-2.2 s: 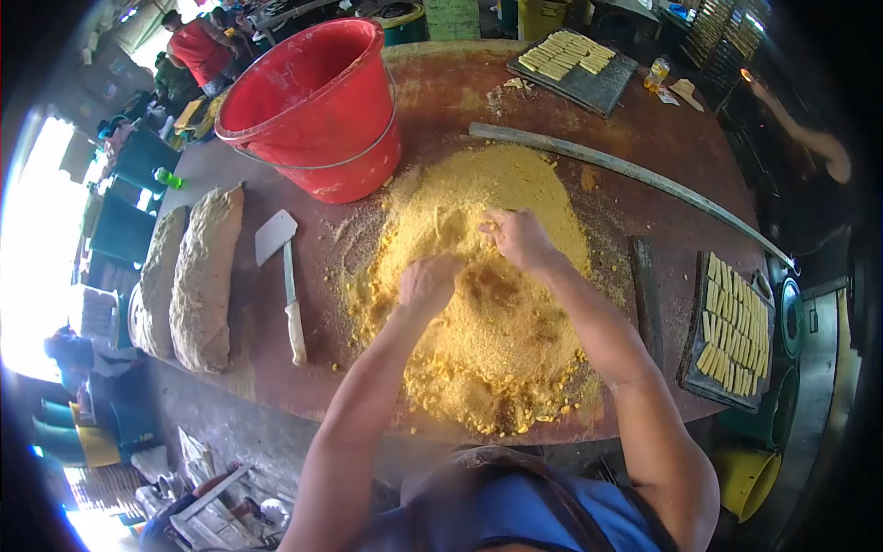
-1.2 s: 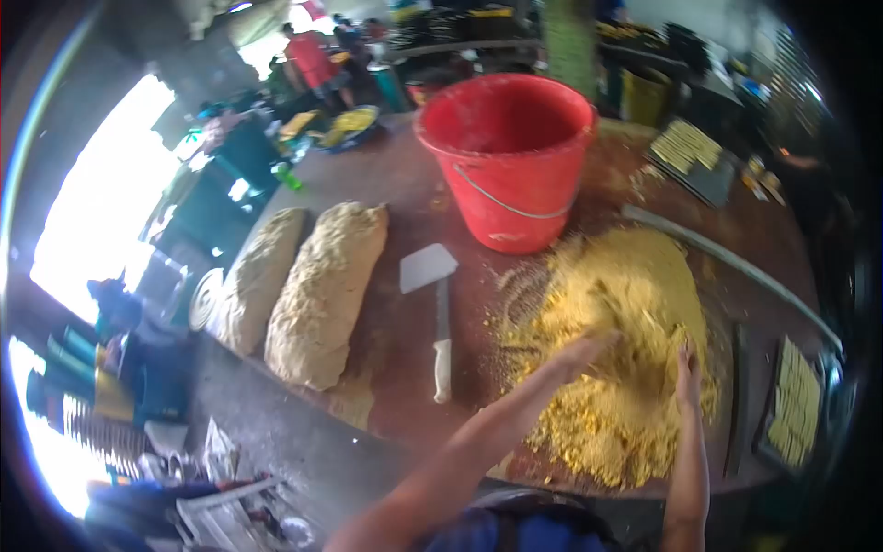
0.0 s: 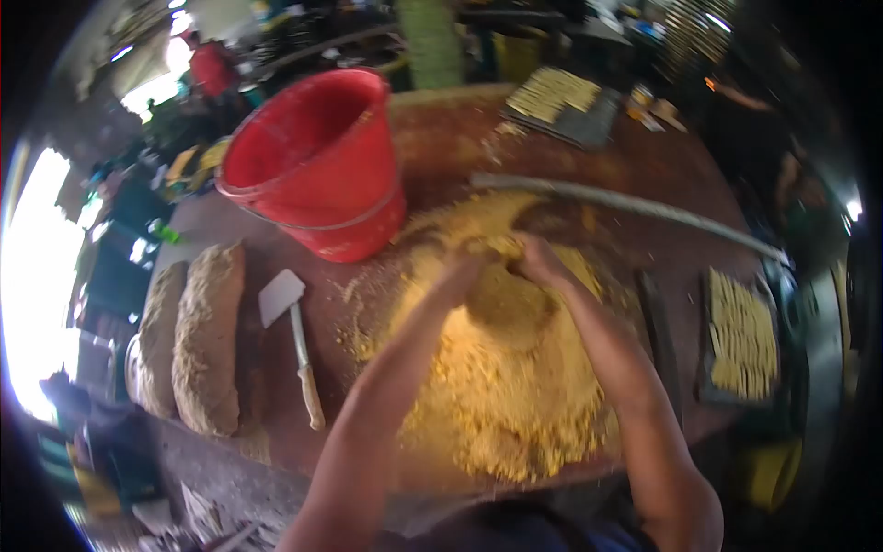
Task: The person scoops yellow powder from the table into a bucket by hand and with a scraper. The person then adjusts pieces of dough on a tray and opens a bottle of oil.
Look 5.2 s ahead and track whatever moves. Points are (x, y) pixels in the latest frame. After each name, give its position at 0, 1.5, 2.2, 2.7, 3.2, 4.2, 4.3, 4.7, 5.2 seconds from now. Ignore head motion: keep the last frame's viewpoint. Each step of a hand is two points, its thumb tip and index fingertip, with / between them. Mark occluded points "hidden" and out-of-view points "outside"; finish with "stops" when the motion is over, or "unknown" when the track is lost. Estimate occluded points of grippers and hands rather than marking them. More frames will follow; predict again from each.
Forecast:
pile of yellow powder: (504, 338) (513, 363) (479, 375) (505, 354) (499, 360) (467, 371) (470, 367) (502, 346) (508, 347)
left hand: (495, 251)/(482, 243) (467, 314)/(468, 327) (401, 394)/(396, 378) (492, 369)/(491, 356) (525, 442)/(532, 434) (471, 381)/(474, 388) (474, 366)/(474, 374) (452, 337)/(431, 327) (465, 299)/(450, 306)
right hand: (508, 256)/(498, 234) (536, 367)/(535, 342) (536, 349)/(527, 329) (565, 332)/(560, 313) (563, 345)/(560, 331) (482, 401)/(483, 394) (476, 384)/(488, 383) (558, 301)/(560, 287) (551, 317)/(553, 296)

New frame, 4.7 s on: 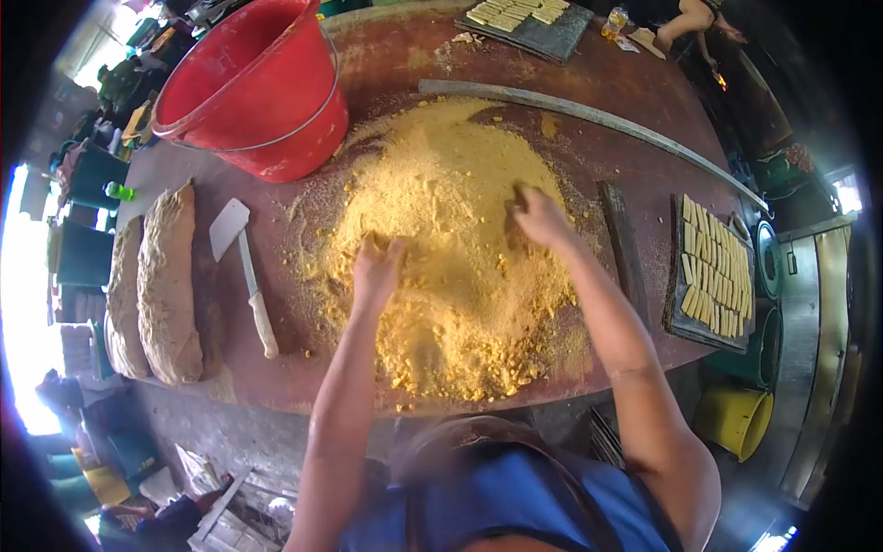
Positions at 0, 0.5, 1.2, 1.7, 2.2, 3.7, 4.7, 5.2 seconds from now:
pile of yellow powder: (448, 255) (451, 254) (450, 252) (451, 227) (439, 240) (453, 235) (435, 294) (454, 292)
left hand: (395, 247)/(375, 238) (401, 204)/(388, 213) (408, 240)/(408, 242) (337, 232)/(328, 231) (421, 199)/(417, 205) (365, 169)/(353, 161) (371, 234)/(378, 222) (392, 292)/(388, 278)
right hand: (508, 206)/(511, 192) (496, 221)/(500, 199) (489, 229)/(498, 212) (535, 157)/(532, 146) (467, 184)/(469, 164) (395, 123)/(392, 120) (520, 225)/(511, 213) (506, 227)/(493, 221)

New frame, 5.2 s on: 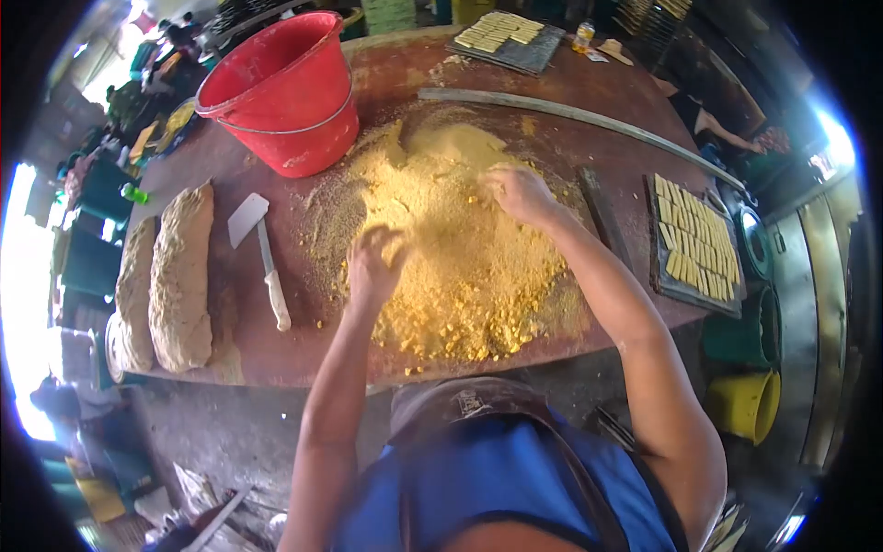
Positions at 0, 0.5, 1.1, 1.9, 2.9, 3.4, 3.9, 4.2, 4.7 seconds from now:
pile of yellow powder: (455, 246) (447, 245) (448, 241) (456, 240) (451, 237) (451, 237) (450, 233) stops
left hand: (402, 246)/(399, 233) (442, 315)/(442, 314) (379, 267)/(377, 265) (387, 228)/(375, 222) (411, 180)/(422, 185) (354, 225)/(380, 244) (443, 203)/(439, 209) (411, 223)/(395, 211) (400, 191)/(379, 186)
right hand: (495, 189)/(484, 188) (468, 192)/(464, 188) (507, 209)/(504, 201) (537, 210)/(535, 203) (460, 157)/(473, 145) (548, 251)/(566, 241) (484, 202)/(496, 178) (501, 185)/(489, 176) (455, 144)/(450, 141)

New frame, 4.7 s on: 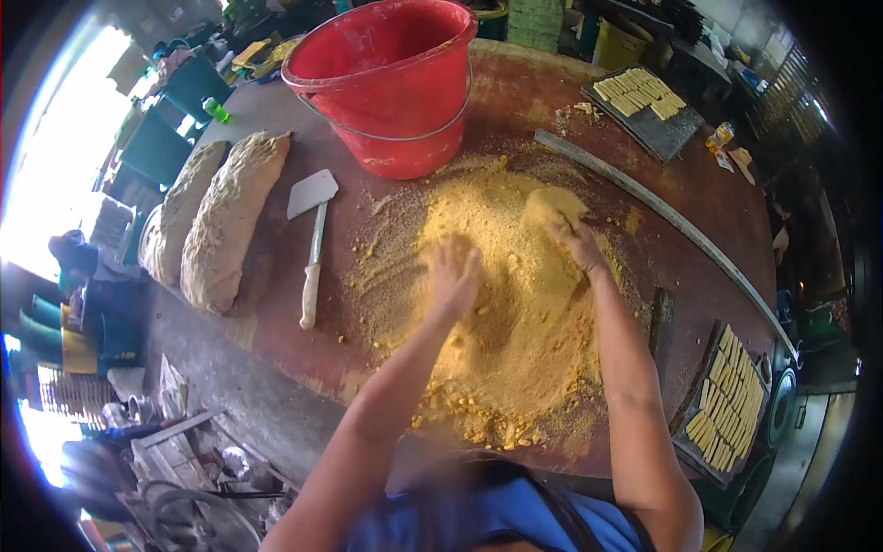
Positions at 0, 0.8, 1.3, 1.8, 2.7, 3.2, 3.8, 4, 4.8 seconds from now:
red plastic bucket: (389, 86) (395, 86) (336, 122) (362, 127) stops
pile of yellow powder: (510, 297) (507, 303) (507, 303) (507, 303) (519, 300) (484, 310) (481, 318) (481, 318) (530, 310)
left hand: (472, 254)/(453, 235) (382, 194)/(387, 183) (341, 236)/(332, 216) (322, 173)/(325, 140) (507, 255)/(506, 250) (395, 71)/(438, 61) (296, 115)/(313, 90) (443, 257)/(460, 230) (517, 223)/(528, 217)
right hand: (552, 225)/(548, 213) (554, 383)/(563, 372) (629, 366)/(642, 354) (605, 354)/(611, 343) (585, 280)/(551, 260) (431, 112)/(455, 97) (527, 183)/(537, 176) (596, 301)/(612, 293) (591, 242)/(562, 223)

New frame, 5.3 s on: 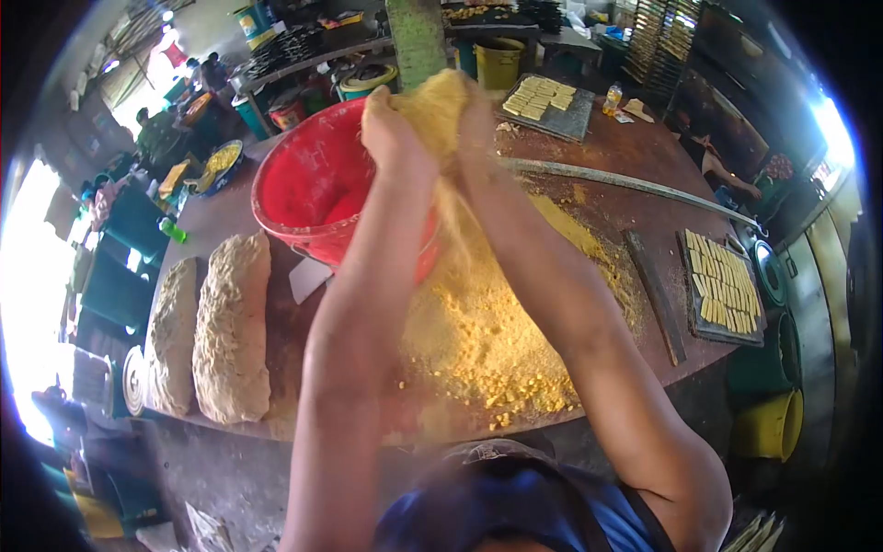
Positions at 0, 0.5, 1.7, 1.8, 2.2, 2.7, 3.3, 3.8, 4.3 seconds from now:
pile of yellow powder: (490, 304) (471, 291) (542, 278) (524, 284) (477, 305) (520, 291) (533, 280) (495, 302) (484, 311)
left hand: (384, 87)/(405, 74) (396, 187)/(395, 167) (502, 171)/(505, 164) (460, 116)/(473, 110) (342, 137)/(343, 134) (473, 293)/(455, 271) (514, 229)/(493, 237) (406, 106)/(419, 98) (369, 174)/(363, 156)
right hand: (463, 76)/(436, 78) (536, 224)/(542, 209) (567, 172)/(549, 165) (521, 115)/(499, 113) (425, 124)/(427, 116) (594, 239)/(601, 233) (565, 226)/(539, 228) (469, 87)/(450, 86) (506, 198)/(505, 187)

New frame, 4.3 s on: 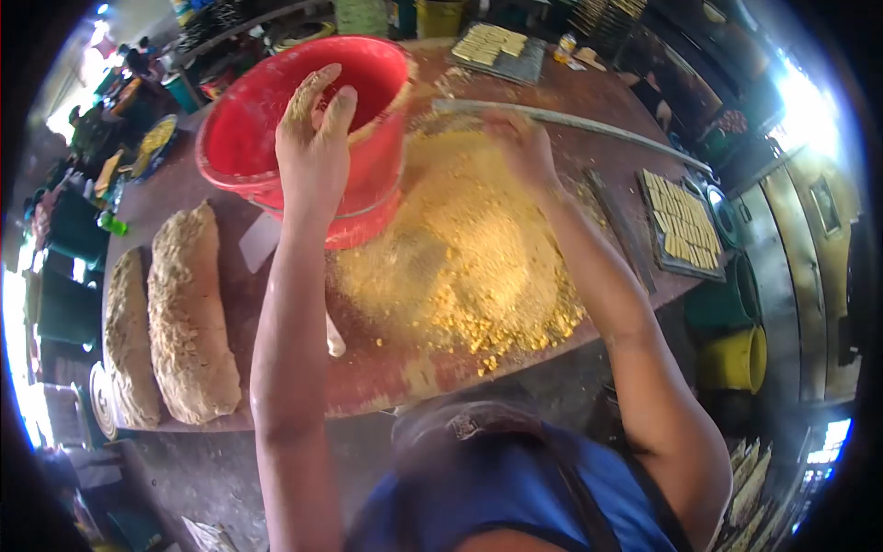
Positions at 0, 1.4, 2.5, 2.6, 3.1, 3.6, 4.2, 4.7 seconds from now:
pile of yellow powder: (469, 248) (518, 222) (501, 236) (501, 232) (496, 229) (494, 199) (483, 181) (475, 191)
left hand: (350, 95)/(338, 80) (423, 33)/(438, 31) (405, 84)/(391, 61) (455, 109)/(453, 89) (429, 284)/(401, 266) (428, 226)/(402, 219) (433, 203)/(398, 196) (431, 204)/(414, 195)
right hand: (486, 129)/(483, 118) (503, 43)/(474, 32) (508, 353)/(497, 344) (505, 329)/(489, 317) (557, 206)/(556, 209) (555, 152)/(554, 145) (506, 144)/(493, 142) (429, 168)/(413, 166)

